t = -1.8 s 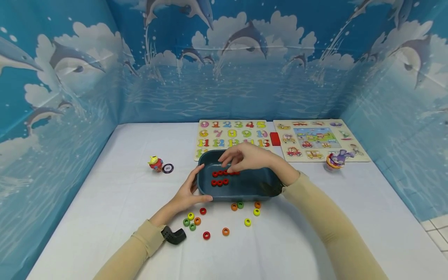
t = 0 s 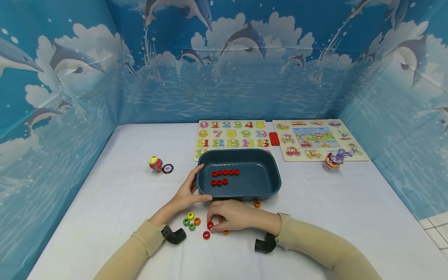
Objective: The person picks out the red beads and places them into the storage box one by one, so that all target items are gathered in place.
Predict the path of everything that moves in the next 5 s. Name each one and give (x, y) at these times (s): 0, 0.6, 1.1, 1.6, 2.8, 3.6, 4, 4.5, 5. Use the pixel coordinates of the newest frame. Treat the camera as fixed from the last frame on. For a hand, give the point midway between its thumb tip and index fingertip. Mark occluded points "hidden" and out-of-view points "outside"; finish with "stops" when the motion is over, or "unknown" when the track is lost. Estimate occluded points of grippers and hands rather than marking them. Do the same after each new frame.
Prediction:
red bead: (210, 225) (236, 185) (232, 170) (233, 178) stops
red bead: (206, 235) (206, 235) (206, 235) (206, 235) (206, 235) (206, 237) (208, 237) (230, 192) (239, 172)
right hand: (217, 226) (243, 188) (240, 172) (240, 179) (224, 224) (213, 239) (213, 240) (235, 196) (244, 173)

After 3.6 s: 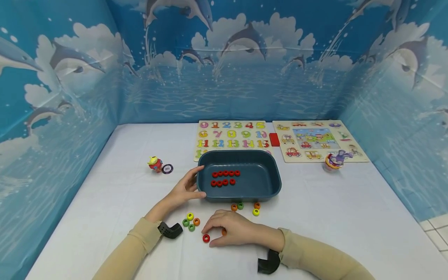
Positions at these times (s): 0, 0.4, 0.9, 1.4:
red bead: (206, 238) (208, 238) (230, 193) (239, 173)
right hand: (213, 240) (212, 241) (236, 197) (244, 174)

